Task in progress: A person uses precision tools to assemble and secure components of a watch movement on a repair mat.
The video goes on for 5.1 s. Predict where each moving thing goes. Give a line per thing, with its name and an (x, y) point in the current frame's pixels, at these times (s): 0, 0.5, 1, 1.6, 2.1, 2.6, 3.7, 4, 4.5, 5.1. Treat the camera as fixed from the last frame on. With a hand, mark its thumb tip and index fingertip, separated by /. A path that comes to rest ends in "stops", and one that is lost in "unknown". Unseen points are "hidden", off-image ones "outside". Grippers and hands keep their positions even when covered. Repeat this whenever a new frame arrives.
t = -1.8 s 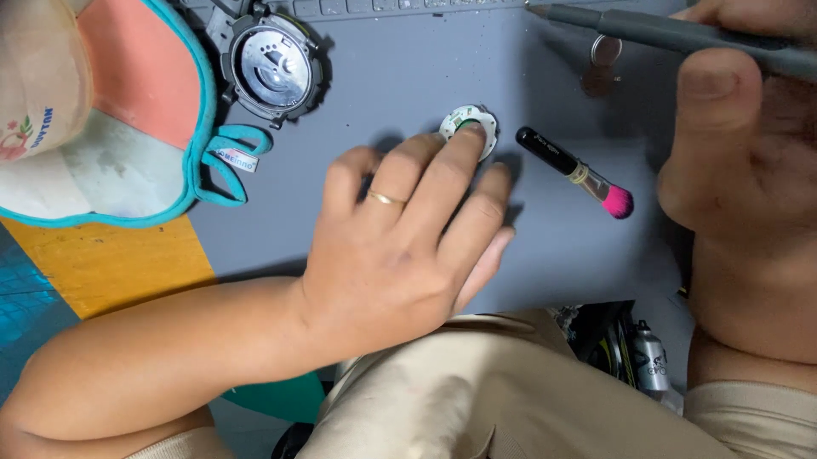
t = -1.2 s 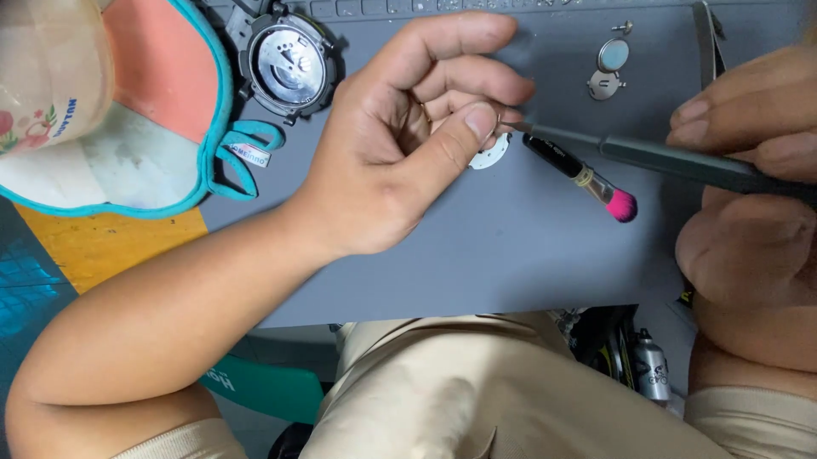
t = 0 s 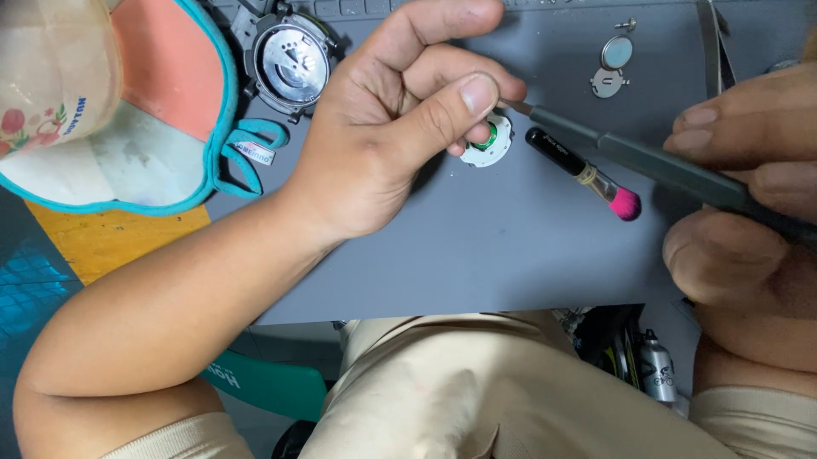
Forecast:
dark gray precision screwdriver: (683, 173) (673, 181) (672, 183) (671, 179) (675, 167) hidden (589, 252) (585, 249) (591, 251) (608, 233)
round white and green watch movement: (485, 139) (485, 139) (485, 139) (485, 139) (485, 139) (491, 141) (479, 141) (478, 140) (486, 143) (499, 152)
left hand: (483, 95)/(491, 19) (480, 92)/(492, 23) (481, 88)/(489, 21) (482, 90)/(490, 21) (491, 105)/(492, 19) (440, 158)/(468, 133) (439, 183)/(465, 151) (442, 186)/(467, 150) (449, 175)/(464, 164) (455, 189)/(466, 178)
right hand: (726, 166)/(752, 171) (714, 181)/(766, 180) (701, 188)/(748, 180) (722, 206)/(760, 174) (743, 204)/(736, 151) unknown

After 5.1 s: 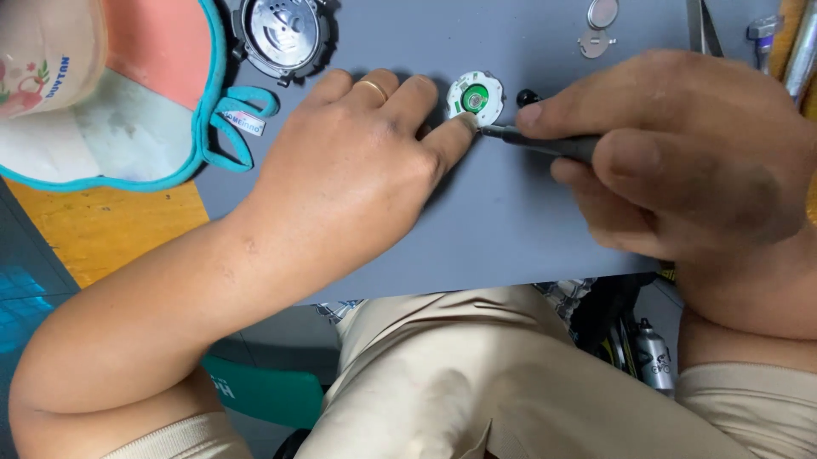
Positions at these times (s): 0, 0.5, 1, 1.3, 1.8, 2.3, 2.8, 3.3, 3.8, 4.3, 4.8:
dark gray precision screwdriver: (581, 148) (565, 170) (548, 178) (547, 176) (541, 187) (548, 179) (545, 181) (567, 174) (672, 109) (684, 116) (681, 114)
left hand: (433, 139)/(443, 130) (411, 142)/(435, 131) (400, 144)/(434, 128) (395, 145)/(431, 130) (395, 143)/(431, 129) (397, 141)/(434, 122) (400, 137)/(431, 124) (399, 137)/(438, 119) (458, 52)/(458, 45) (456, 34)/outside (459, 38)/outside
right hand: (565, 166)/(612, 136) (524, 202)/(574, 187) (522, 191)/(551, 200) (528, 188)/(557, 195) (530, 221)/(552, 190) (512, 226)/(552, 224) (536, 191)/(571, 219) (535, 207)/(533, 150) (693, 135)/(772, 94) (773, 180)/(774, 86) (781, 191)/(772, 105)

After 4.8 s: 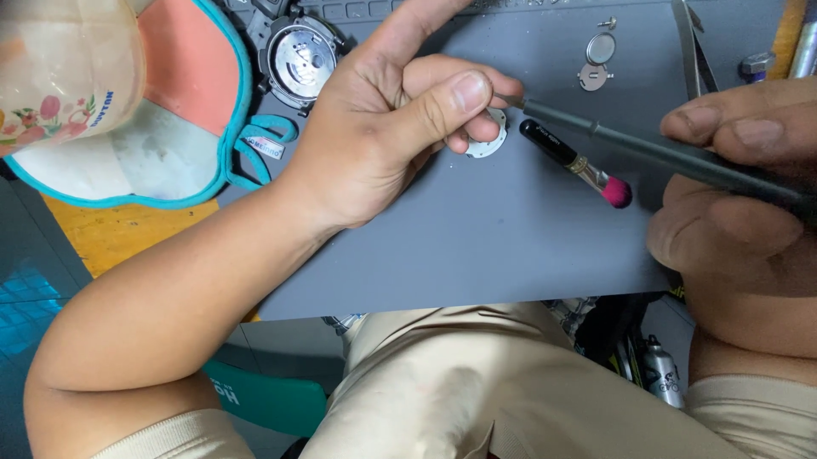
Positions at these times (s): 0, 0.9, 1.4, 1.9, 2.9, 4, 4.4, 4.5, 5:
dark gray precision screwdriver: (674, 156) (675, 143) (684, 129) (650, 164) (590, 182) (567, 185) (541, 174) (542, 166) (538, 166)
left hand: (476, 89)/outside (479, 91)/outside (462, 113)/(456, 56) (477, 168)/(485, 27) (477, 173)/(487, 35) (478, 169)/(491, 36) (484, 158)/(495, 32) (481, 166)/(498, 32) (483, 170)/(507, 26)
right hand: (764, 228)/(754, 152) (759, 201)/(728, 124) (782, 194)/(747, 133) (743, 154)/(704, 138) (571, 205)/(617, 159) (530, 202)/(559, 140) (531, 211)/(561, 204) (523, 184)/(563, 183) (559, 163)/(576, 164)

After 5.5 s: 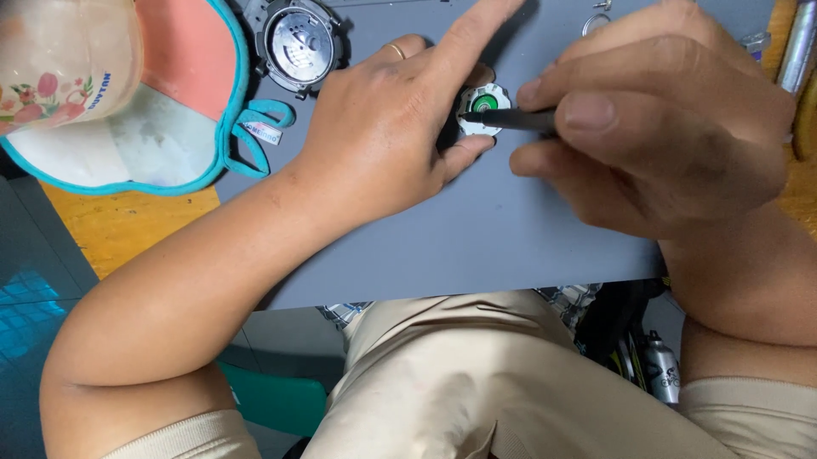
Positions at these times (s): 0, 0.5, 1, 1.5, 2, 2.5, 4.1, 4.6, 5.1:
dark gray precision screwdriver: (536, 121) (531, 125) (527, 137) (516, 144) (532, 141) (708, 29) hidden hidden outside
left hand: (479, 147)/outside (482, 146)/(501, 1) (481, 145)/outside (482, 141)/outside (480, 146)/(504, 1) (484, 148)/outside (417, 357)/(423, 376) (470, 406)/(465, 418) (513, 348)/(530, 323)
right hand: (529, 158)/(561, 123) (552, 146)/(565, 127) (544, 176)/(538, 156) (516, 152)/(517, 177) (501, 153)/(600, 131) (672, 53)/(665, 29) unknown

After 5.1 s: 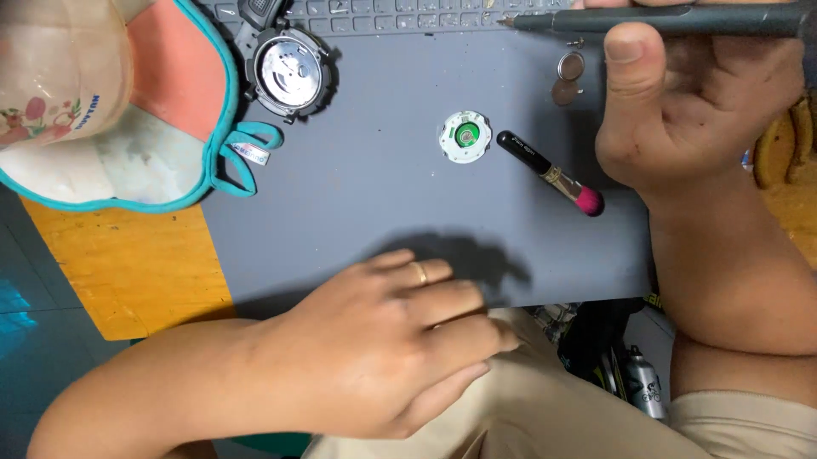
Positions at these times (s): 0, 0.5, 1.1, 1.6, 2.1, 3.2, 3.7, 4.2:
dark gray precision screwdriver: (664, 20) (661, 4) (655, 4) (646, 7) (669, 87) (642, 183) (640, 179) (649, 166)
left hand: (490, 368)/(507, 343) (504, 232)/(515, 226) (496, 262)/(561, 287) (461, 408)/(568, 412) (431, 66)/(438, 10) (464, 97)/(476, 105) stops
right hand: (627, 20)/outside (635, 9)/outside (626, 16)/outside (641, 12)/outside (729, 76)/(714, 47) (638, 190)/(676, 180) (635, 189)/(689, 178) (637, 163)/(700, 147)

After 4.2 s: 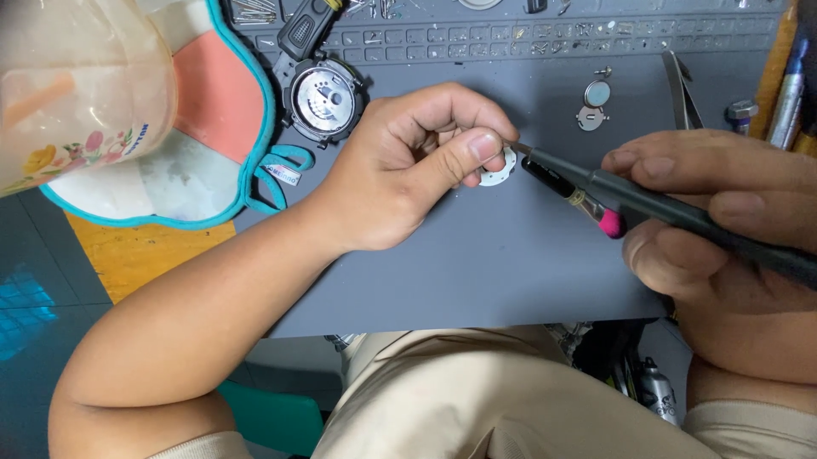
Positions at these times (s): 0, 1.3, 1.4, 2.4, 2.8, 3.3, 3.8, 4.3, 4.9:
dark gray precision screwdriver: (670, 212) (635, 198) (634, 197) (595, 212) (590, 218) (587, 215) (601, 199) (586, 205) (590, 205)
left hand: (493, 143)/(504, 147) (516, 274)/(510, 271) (514, 274)/(514, 262) (505, 239)/(521, 207) (511, 242)/(517, 205) (506, 238)/(513, 207) (518, 260)/(523, 210) (509, 278)/(524, 210) (508, 277)/(524, 209)
right hand: (658, 204)/(722, 201) (608, 203)/(633, 158) (610, 205)/(633, 153) (578, 222)/(584, 163) (571, 223)/(581, 171) (571, 219)/(579, 164) (548, 215)/(591, 167) (523, 214)/(555, 180) (514, 221)/(551, 181)

